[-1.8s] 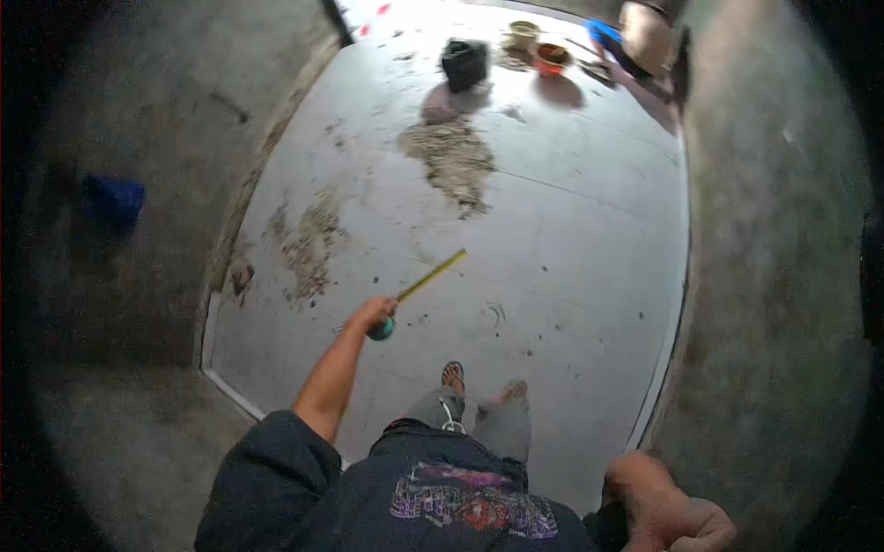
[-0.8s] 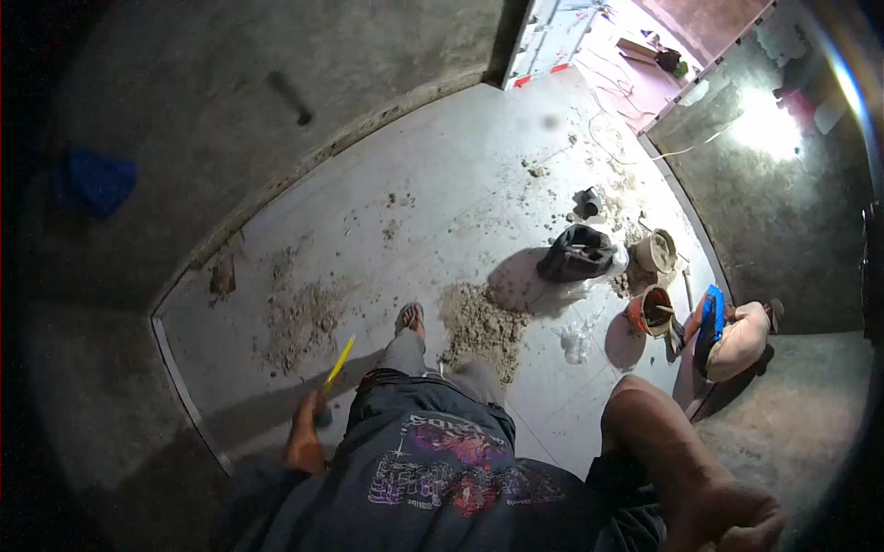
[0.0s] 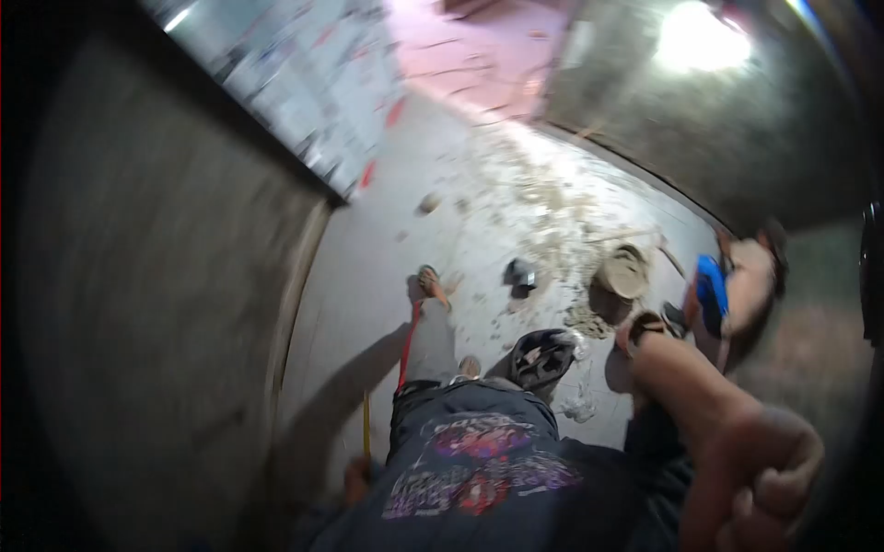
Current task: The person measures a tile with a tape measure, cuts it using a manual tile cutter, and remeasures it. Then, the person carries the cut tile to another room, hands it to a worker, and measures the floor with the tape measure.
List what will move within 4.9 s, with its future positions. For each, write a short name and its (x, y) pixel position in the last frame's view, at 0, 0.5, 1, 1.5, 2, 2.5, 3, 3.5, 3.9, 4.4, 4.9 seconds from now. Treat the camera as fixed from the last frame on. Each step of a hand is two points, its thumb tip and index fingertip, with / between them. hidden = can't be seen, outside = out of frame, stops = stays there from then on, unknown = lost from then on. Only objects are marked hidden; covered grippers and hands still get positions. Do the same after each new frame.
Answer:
teal tape measure with yellow blade: (366, 462) (338, 131) (433, 23) outside outside outside (301, 19) (230, 52) (173, 105) (141, 173) (116, 191)
left hand: (366, 417)/(369, 426) (350, 121)/(346, 129) (440, 14)/(440, 20) outside outside outside (295, 21)/(297, 23) (223, 57)/(228, 56) (169, 109)/(172, 106) (140, 171)/(143, 173) (114, 191)/(117, 190)
right hand: outside/(755, 527) (504, 142)/(518, 144) (508, 32)/(515, 36) outside outside outside outside outside (128, 48)/(129, 48) (162, 106)/(165, 106) (112, 166)/(112, 166)

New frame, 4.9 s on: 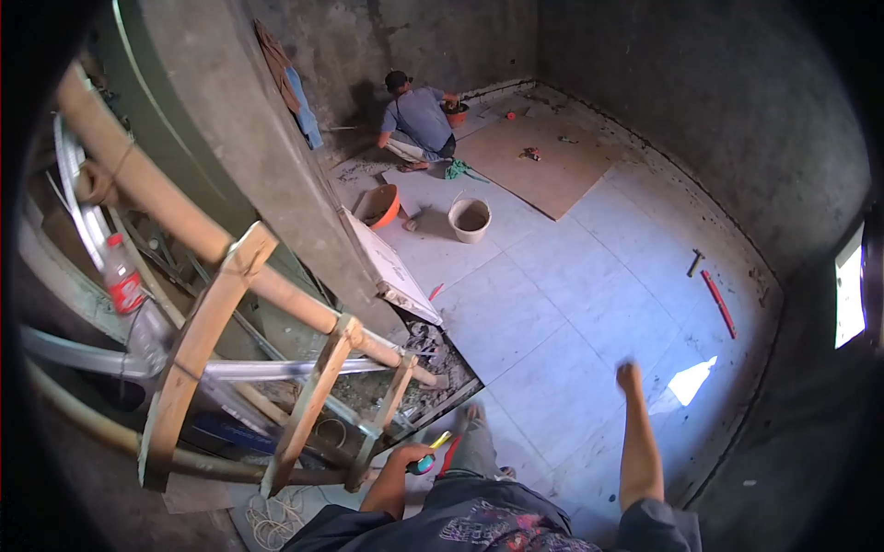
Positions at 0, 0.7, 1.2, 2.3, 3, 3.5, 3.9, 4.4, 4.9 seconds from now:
teal tape measure with yellow blade: (421, 462) (443, 255) (491, 184) (476, 105) (485, 103) (489, 102) (505, 104) (529, 109) (560, 116)
light grey rectangular tile strip: hidden (532, 112) (532, 112) (532, 112) (532, 112) (532, 112) (534, 113) (530, 100) (523, 95)
chisel with orange-red handle: (511, 115) (511, 115) (511, 115) (511, 115) (512, 117) (475, 118) stops
left hand: (435, 451)/(432, 458) (454, 247)/(452, 256) (493, 181)/(494, 183) (468, 108)/(470, 108) (456, 106)/(458, 107) (487, 105)/(490, 101) (463, 111)/(466, 111) (459, 107)/(461, 108) (550, 118)/(553, 117)
right hand: (614, 377)/(615, 375) (604, 334)/(604, 338) (578, 109)/(577, 110) (518, 112)/(520, 114) (507, 121)/(508, 121) (498, 114)/(499, 115) (528, 118)/(539, 120) (537, 100)/(530, 106) (534, 94)/(538, 98)

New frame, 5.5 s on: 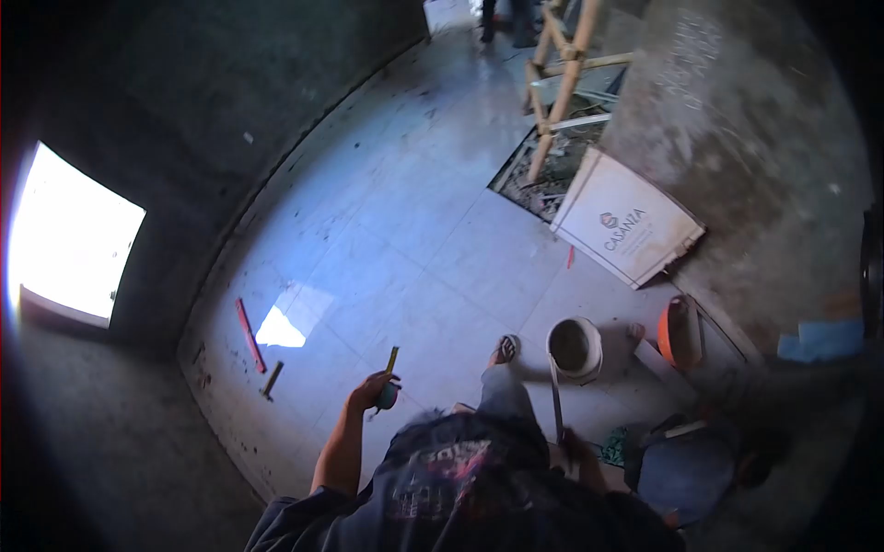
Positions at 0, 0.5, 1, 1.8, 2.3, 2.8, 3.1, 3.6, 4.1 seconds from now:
teal tape measure with yellow blade: (387, 395) (389, 164) (370, 29) outside outside outside outside outside outside
light grey rectangular tile strip: (557, 407) (443, 115) (404, 30) outside outside outside outside outside outside
black marker pen: (510, 423) (488, 155) (445, 33) hidden hidden outside outside outside outside
left hand: (393, 373)/(398, 378) (380, 147)/(390, 149) (380, 16)/(384, 28) outside outside outside outside outside outside
right hand: (566, 425)/(557, 436) (476, 137)/(471, 153) (439, 38)/(445, 35) outside outside outside outside outside outside

